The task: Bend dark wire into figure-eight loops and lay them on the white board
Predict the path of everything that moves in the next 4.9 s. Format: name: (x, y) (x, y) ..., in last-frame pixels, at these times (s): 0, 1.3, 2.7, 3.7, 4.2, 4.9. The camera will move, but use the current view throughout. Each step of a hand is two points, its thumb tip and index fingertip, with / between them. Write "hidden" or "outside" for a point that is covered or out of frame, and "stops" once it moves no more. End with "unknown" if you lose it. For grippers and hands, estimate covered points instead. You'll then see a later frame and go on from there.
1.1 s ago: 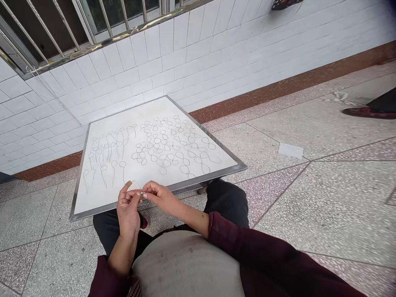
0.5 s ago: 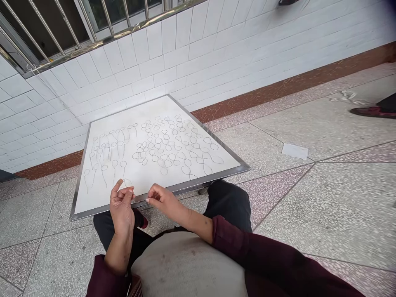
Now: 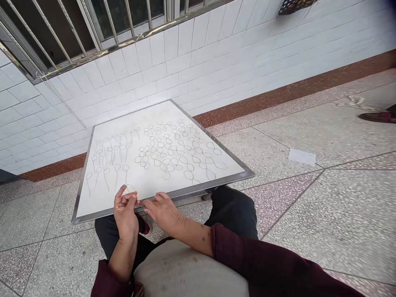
thin dark wire loop: (133, 194) (126, 198) (139, 202) (138, 203) (139, 200) (145, 203)
left hand: (135, 193)/(125, 186) (129, 197)/(120, 189) (144, 204)/(136, 189) (139, 201)/(133, 191) (139, 204)/(134, 191) (147, 216)/(141, 196)
right hand: (145, 209)/(145, 208) (140, 202)/(139, 208) (140, 203)/(140, 199) (137, 201)/(140, 203) (139, 196)/(141, 197) (144, 199)/(145, 201)

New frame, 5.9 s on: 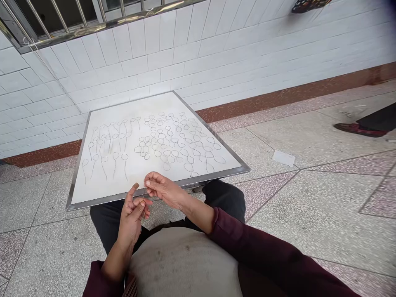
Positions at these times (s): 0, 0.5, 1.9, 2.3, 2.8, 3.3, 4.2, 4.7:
thin dark wire loop: (146, 190) (144, 188) (150, 189) (149, 190) (150, 189) (148, 189) (156, 183) (133, 177)
left hand: (144, 199)/(137, 184) (143, 197)/(138, 183) (148, 203)/(137, 186) (149, 198)/(137, 181) (150, 197)/(137, 181) (149, 194)/(139, 179) (147, 203)/(139, 186) (135, 193)/(128, 184)
right hand: (146, 181)/(145, 182) (143, 183)/(143, 183) (148, 182)/(151, 182) (147, 185)/(150, 184) (148, 185)/(150, 185) (145, 188)/(147, 188) (156, 174)/(158, 173) (141, 169)/(139, 172)

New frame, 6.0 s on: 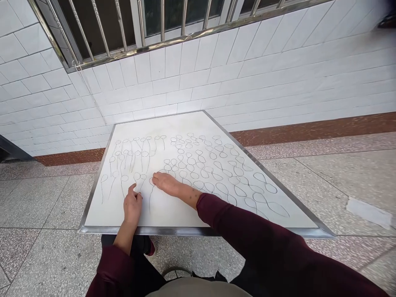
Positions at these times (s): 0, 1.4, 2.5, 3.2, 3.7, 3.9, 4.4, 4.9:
thin dark wire loop: (150, 184) (153, 190) (157, 192) (158, 192) (154, 183) stops
left hand: (138, 194)/(136, 185) (138, 200)/(137, 190) (147, 202)/(146, 188) (150, 211)/(150, 198) (153, 206)/(158, 197) (151, 203)/(158, 193) (149, 200)/(155, 190) (151, 199)/(154, 190)
right hand: (154, 183)/(155, 187) (159, 183)/(157, 187) (161, 188)/(161, 191) (160, 190)/(160, 191) (152, 176)/(151, 181) (151, 174)/(148, 177) (172, 214)/(165, 214) (180, 219)/(172, 220)

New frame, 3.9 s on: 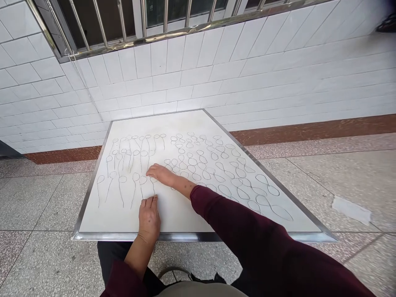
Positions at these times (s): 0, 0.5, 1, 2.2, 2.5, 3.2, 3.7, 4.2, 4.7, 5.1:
thin dark wire loop: hidden hidden hidden hidden (184, 195) (194, 232) (200, 237) (199, 245) (201, 242) (197, 241)
left hand: (151, 206)/(158, 196) (149, 202)/(155, 191) (151, 201)/(154, 192) (166, 177)/(162, 166) (184, 197)/(176, 181) (186, 228)/(188, 213) (191, 239)/(191, 222) (186, 247)/(184, 226) (184, 251)/(183, 228) (190, 253)/(180, 227)
right hand: (150, 174)/(148, 178) (174, 218)/(167, 219) (183, 224)/(175, 225) (183, 228)/(175, 229) (187, 216)/(177, 217) (199, 216)/(191, 223) (198, 220)/(195, 228) (201, 228)/(195, 232) (209, 231)/(200, 231) (212, 233)/(198, 231)

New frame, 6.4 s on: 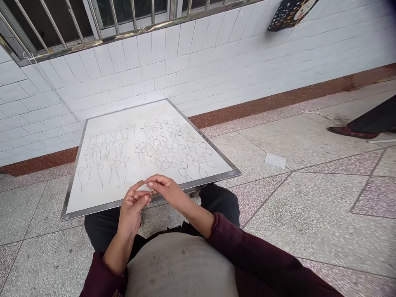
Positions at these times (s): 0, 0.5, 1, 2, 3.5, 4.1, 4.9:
thin dark wire loop: (148, 188) (142, 184) (141, 186) (130, 184) (136, 183) (146, 184) (149, 187)
left hand: (149, 194)/(144, 182) (141, 190)/(133, 179) (142, 190)/(133, 179) (132, 186)/(121, 178) (136, 186)/(125, 177) (147, 191)/(138, 180) (151, 192)/(145, 182)
right hand: (149, 183)/(145, 183) (146, 190)/(145, 190) (145, 194)/(143, 192) (139, 200)/(138, 195) (150, 191)/(145, 190) (149, 187)/(147, 188) (148, 189)/(149, 190)

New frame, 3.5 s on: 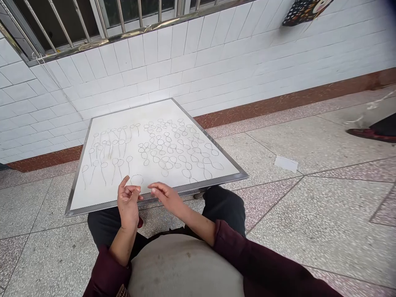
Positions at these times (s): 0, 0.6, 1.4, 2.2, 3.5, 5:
thin dark wire loop: (138, 183) (149, 184) (152, 188) (154, 193) (150, 188) (133, 187)
left hand: (138, 186)/(128, 176) (149, 191)/(141, 180) (153, 192)/(148, 182) (158, 205)/(155, 193) (151, 194)/(144, 182) (136, 188)/(127, 180)
right hand: (152, 191)/(148, 190) (151, 187)/(150, 188) (151, 190)/(152, 190) (154, 195)/(156, 196) (152, 189)/(153, 191) (139, 221)/(140, 220)

